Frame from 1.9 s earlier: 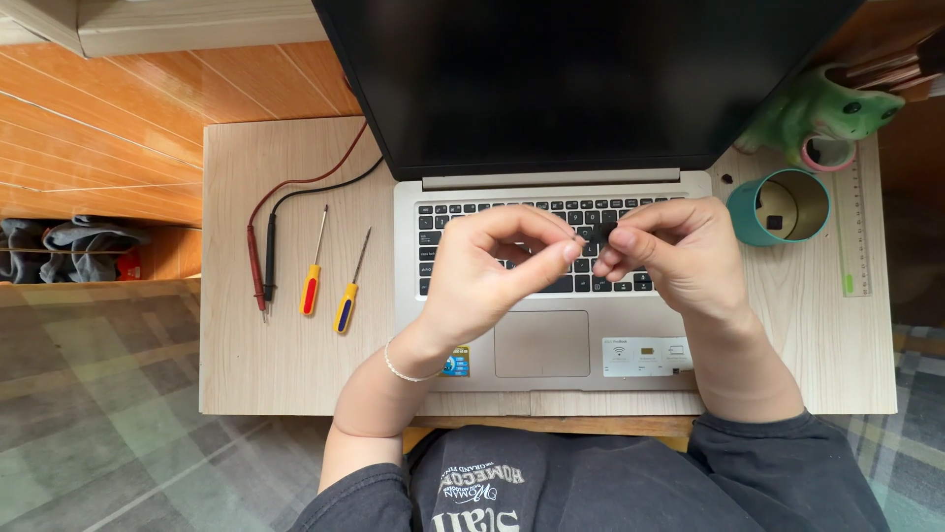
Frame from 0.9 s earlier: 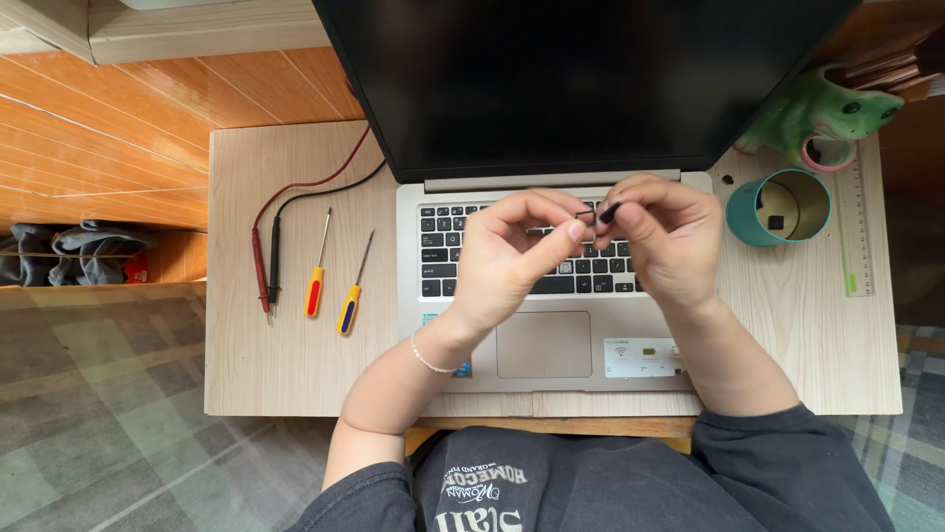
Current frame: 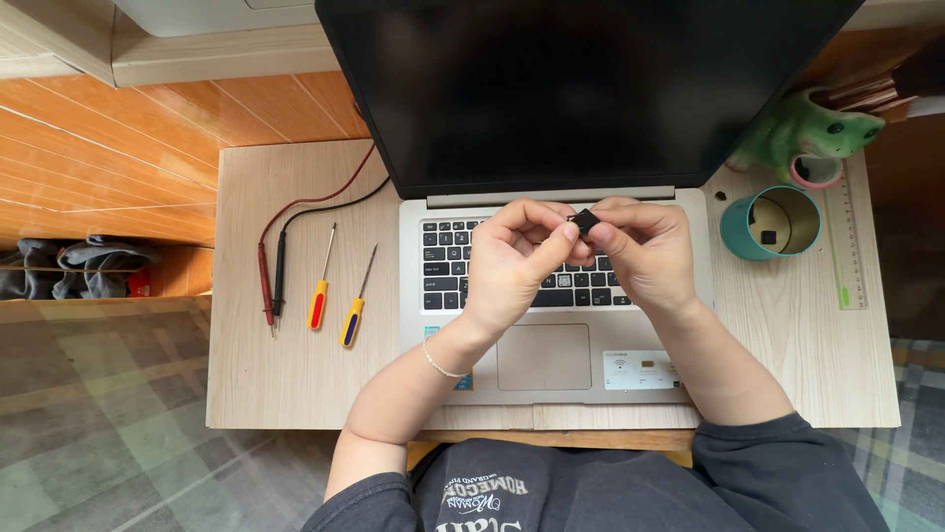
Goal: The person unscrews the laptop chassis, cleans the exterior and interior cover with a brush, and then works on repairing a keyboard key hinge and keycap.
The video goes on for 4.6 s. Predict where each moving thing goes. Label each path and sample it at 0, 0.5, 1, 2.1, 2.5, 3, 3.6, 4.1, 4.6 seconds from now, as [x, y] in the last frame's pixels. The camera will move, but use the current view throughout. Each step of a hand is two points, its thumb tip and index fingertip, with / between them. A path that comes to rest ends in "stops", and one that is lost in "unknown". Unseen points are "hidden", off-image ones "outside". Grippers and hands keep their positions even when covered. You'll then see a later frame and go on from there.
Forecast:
black keycap: [585, 220] [587, 237] [588, 239] [583, 240] [587, 244] [605, 233] [605, 231] [607, 235] [587, 225]
left hand: [566, 228]/[565, 226] [573, 253]/[570, 249] [576, 256]/[573, 252] [575, 253]/[568, 251] [578, 254]/[553, 244] [595, 250]/[599, 244] [595, 249]/[590, 247] [597, 250]/[594, 248] [576, 237]/[570, 241]
right hand: [598, 230]/[590, 219] [602, 236]/[595, 224] [604, 239]/[596, 227] [600, 246]/[592, 238] [600, 247]/[595, 242] [623, 236]/[622, 243] [618, 237]/[620, 247] [621, 239]/[624, 254] [595, 233]/[605, 239]

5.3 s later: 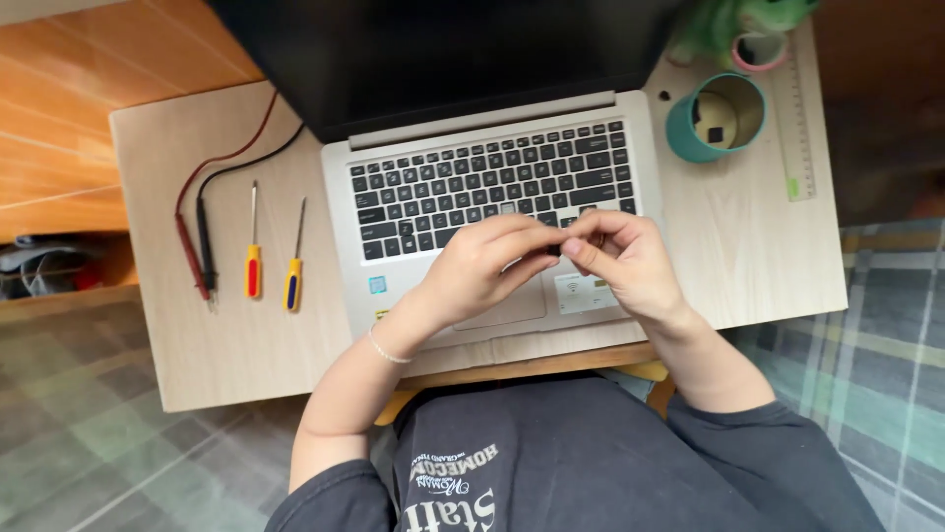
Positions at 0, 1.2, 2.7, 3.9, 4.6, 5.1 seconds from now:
black keycap: [558, 247] [567, 291] [554, 314] [559, 322] [567, 330] [560, 303]
left hand: [554, 266]/[564, 236] [544, 303]/[553, 281] [547, 321]/[538, 319] [535, 321]/[548, 325] [554, 336]/[544, 336] [558, 321]/[556, 317]
right hand: [567, 245]/[559, 243] [569, 300]/[583, 301] [560, 320]/[558, 325] [565, 311]/[575, 327] [585, 322]/[587, 331] [566, 303]/[576, 306]

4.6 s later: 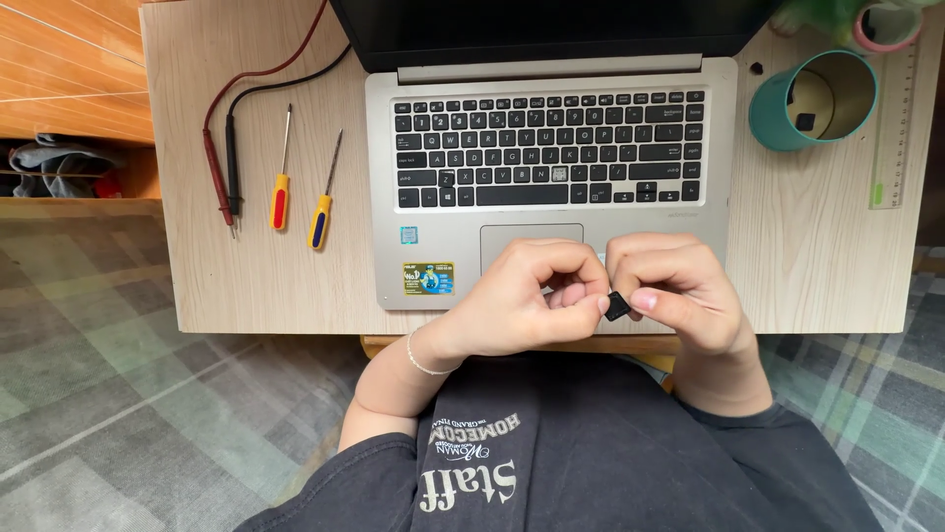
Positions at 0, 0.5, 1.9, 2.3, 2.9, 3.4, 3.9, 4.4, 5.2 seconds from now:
black keycap: [616, 306] [612, 277] [568, 239] [563, 222] [556, 152] [557, 149] [558, 153] [562, 150] [568, 154]
left hand: [603, 310]/[590, 308] [608, 295]/[606, 291] [552, 246]/[559, 242] [558, 225]/[553, 227] [546, 141]/[537, 160] [548, 149]/[534, 166] [541, 145]/[532, 137] [553, 149]/[521, 149] [420, 135]/[418, 181]
right hand: [638, 300]/[635, 311] [620, 277]/[628, 282] [578, 247]/[576, 238] [572, 228]/[574, 220] [603, 168]/[568, 148] [592, 165]/[565, 147] [589, 169]/[566, 148] [591, 172]/[570, 148] [593, 188]/[575, 160]

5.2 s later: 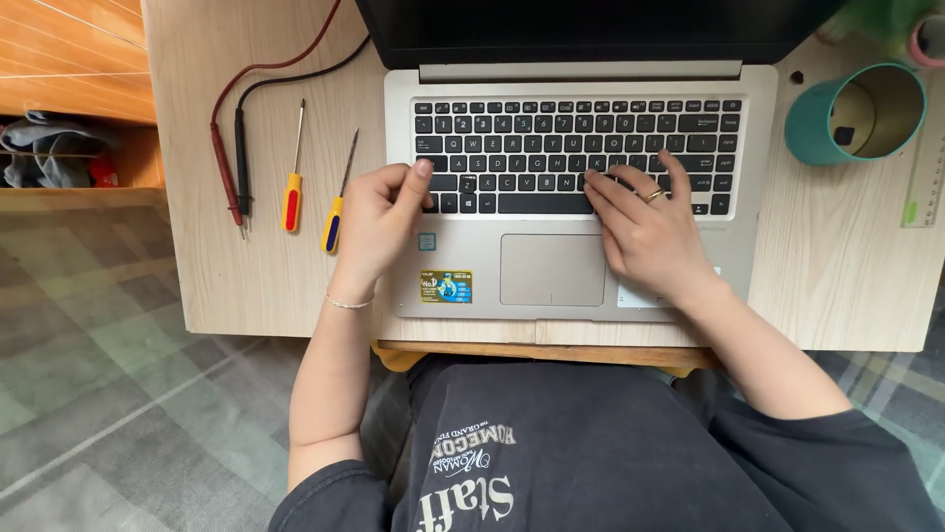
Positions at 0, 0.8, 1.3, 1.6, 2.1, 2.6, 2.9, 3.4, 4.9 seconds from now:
black keycap: [583, 182] [584, 192] [593, 191] [592, 191] [590, 196] [593, 185] [595, 192] [596, 191] [598, 236]
left hand: [429, 166]/[427, 209] [433, 152]/[434, 197] [473, 194]/[466, 181] [474, 193]/[469, 184] [476, 187]/[467, 182] [456, 151]/[452, 148] [456, 147]/[450, 146] stops
right hand: [608, 218]/[590, 189] [601, 224]/[590, 199] [601, 202]/[604, 197] [602, 200]/[605, 196] [594, 232]/[597, 205] [600, 195]/[606, 193] [606, 201]/[608, 194] [609, 222]/[603, 192] [610, 198]/[612, 192]

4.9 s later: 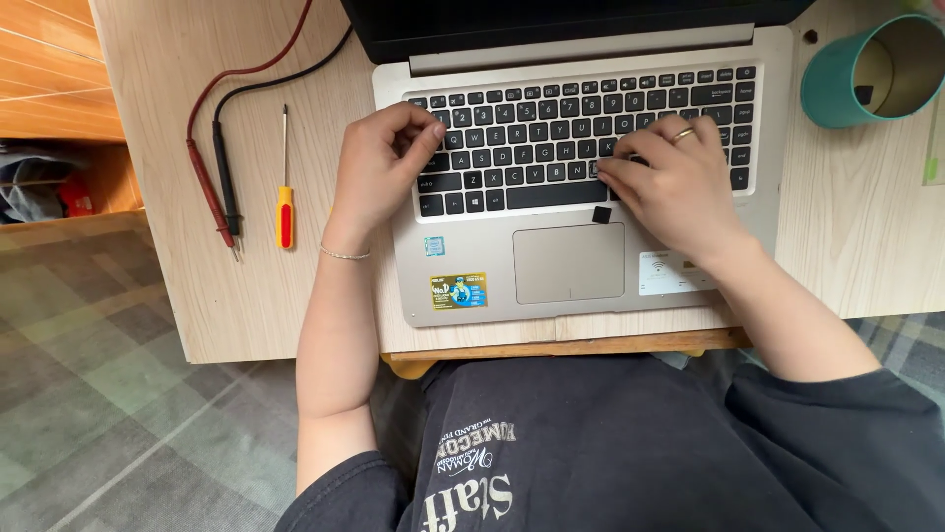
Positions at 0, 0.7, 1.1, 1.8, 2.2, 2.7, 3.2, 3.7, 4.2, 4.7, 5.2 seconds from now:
black keycap: [601, 214] [601, 214] [592, 206] [606, 168] [613, 171] [609, 177] [630, 180] [698, 154] [724, 194] [692, 199] [688, 193]
small plastic key hinge: hidden [624, 164] [643, 149] [623, 155] [609, 159] [607, 168] [606, 177] [634, 171] [661, 223] stops
left hand: [440, 128]/[435, 129] [496, 179]/[495, 172] [587, 214]/[586, 202] [601, 184]/[605, 148] [602, 185]/[603, 153] [592, 171]/[597, 165] [585, 161]/[594, 160] [617, 168]/[620, 159] [629, 241]/[633, 203] [632, 234]/[649, 202] [634, 240]/[642, 207]
right hand: [604, 174]/[606, 168] [634, 162]/[631, 159] [658, 145]/[647, 142] [618, 170]/[606, 165] [623, 175]/[614, 169] [617, 193]/[617, 150] [629, 193]/[628, 164] [694, 175]/[701, 135] [723, 212]/[713, 158] [686, 219]/[694, 169] [686, 213]/[688, 160]

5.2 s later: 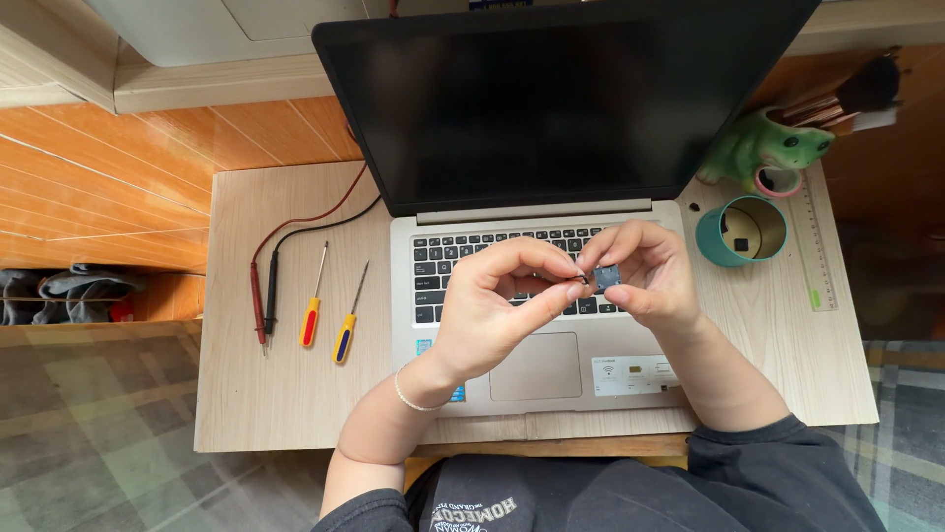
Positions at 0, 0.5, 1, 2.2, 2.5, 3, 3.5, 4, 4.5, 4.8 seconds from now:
black keycap: [607, 276] [610, 266] [591, 265] [587, 247] [584, 257] [581, 258] [588, 264] [595, 263] [587, 261] [582, 260]
small plastic key hinge: [585, 279] [586, 277] [573, 259] [574, 244] [576, 246] [580, 249] [584, 252] [571, 248] hidden hidden
left hand: [571, 292]/[574, 274] [567, 287]/[575, 274] [568, 269]/[573, 234] [562, 253]/[565, 241] [570, 264]/[572, 255] [570, 261]/[570, 254] [569, 262]/[573, 252] [555, 250]/[561, 247] [566, 263]/[568, 252] [567, 260]/[570, 251]
right hand: [612, 293]/[609, 262] [619, 271]/[601, 267] [588, 275]/[588, 256] [596, 253]/[591, 251] [590, 266]/[586, 261] [596, 265]/[584, 255] [611, 264]/[599, 265] [615, 261]/[611, 272] [606, 266]/[592, 257] [602, 265]/[593, 260]

